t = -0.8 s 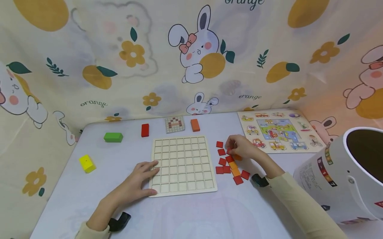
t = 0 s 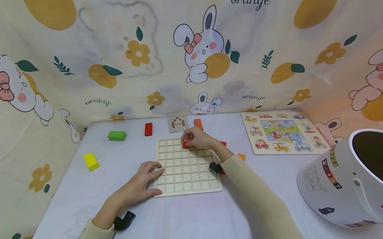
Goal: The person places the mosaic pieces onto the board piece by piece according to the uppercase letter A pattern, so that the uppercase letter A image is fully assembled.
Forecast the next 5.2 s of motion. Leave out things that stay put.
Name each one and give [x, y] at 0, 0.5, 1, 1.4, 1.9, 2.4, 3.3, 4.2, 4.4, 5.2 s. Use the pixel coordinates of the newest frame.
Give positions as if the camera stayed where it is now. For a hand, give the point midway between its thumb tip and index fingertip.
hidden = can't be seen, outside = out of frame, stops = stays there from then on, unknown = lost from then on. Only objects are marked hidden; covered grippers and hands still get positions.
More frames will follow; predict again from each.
red square tile: [224, 144] [224, 144] [224, 144] [224, 144] [224, 144] [222, 144] [186, 147] [178, 148] stops
right hand: [188, 142] [188, 139] [188, 140] [193, 139] [225, 143] [224, 144] [190, 146] [181, 147] [183, 144] [241, 161]

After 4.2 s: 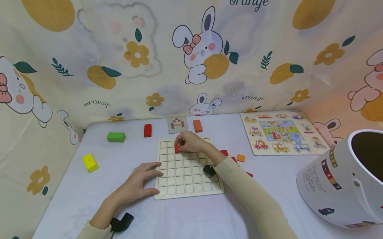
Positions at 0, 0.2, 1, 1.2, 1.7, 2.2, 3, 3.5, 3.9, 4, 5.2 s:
red square tile: [250, 175] [250, 175] [250, 175] [250, 175] [248, 176] [241, 170] [193, 149] stops
right hand: [180, 148] [183, 145] [240, 162] [246, 169] [247, 174] [242, 168] [196, 146] [196, 145] [195, 159] [196, 161] [225, 151]

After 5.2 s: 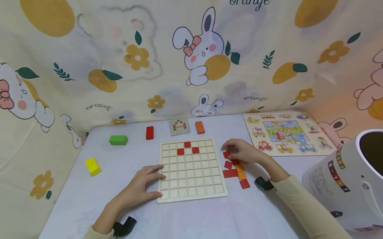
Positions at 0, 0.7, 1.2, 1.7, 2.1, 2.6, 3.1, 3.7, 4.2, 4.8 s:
red square tile: [227, 155] [226, 154] [183, 155] [172, 159] stops
red square tile: [235, 162] [235, 162] [235, 162] [235, 162] [235, 162] [235, 162] [235, 162] [231, 159] [181, 161] [173, 166]
right hand: [228, 153] [226, 153] [188, 154] [176, 157] [176, 158] [210, 153] [236, 161] [231, 159] [184, 159] [177, 163]

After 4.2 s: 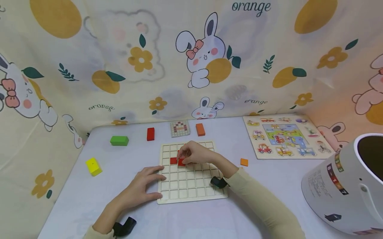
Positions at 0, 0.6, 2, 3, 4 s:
red square tile: [182, 163] [174, 167] stops
red square tile: [228, 167] [228, 167] [228, 167] [207, 165] [174, 175]
right hand: [185, 161] [178, 164] [229, 166] [208, 164] [178, 173]

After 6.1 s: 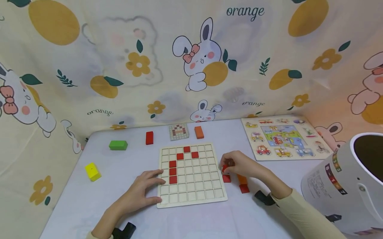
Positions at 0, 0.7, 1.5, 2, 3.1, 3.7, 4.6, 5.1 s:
red square tile: [225, 168] [204, 159] stops
red square tile: [226, 179] [226, 179] [226, 179] [227, 180] [218, 169] [205, 168] stops
right hand: [225, 170] [206, 158] [219, 168] [227, 178] [220, 168] [208, 166] [232, 179] [246, 186]

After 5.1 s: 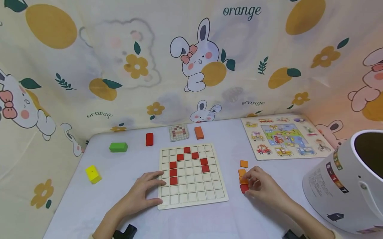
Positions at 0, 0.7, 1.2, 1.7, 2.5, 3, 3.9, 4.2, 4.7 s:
red square tile: [244, 189] [243, 187] [243, 187] [245, 189] [207, 176] stops
orange square tile: [244, 163] [244, 163] [244, 163] [244, 163] [244, 163] [244, 163] [244, 163] [243, 163] [236, 158]
right hand: [246, 186] [248, 186] [244, 187] [244, 190] [209, 175] [208, 176] [247, 161] [246, 163] [235, 158]

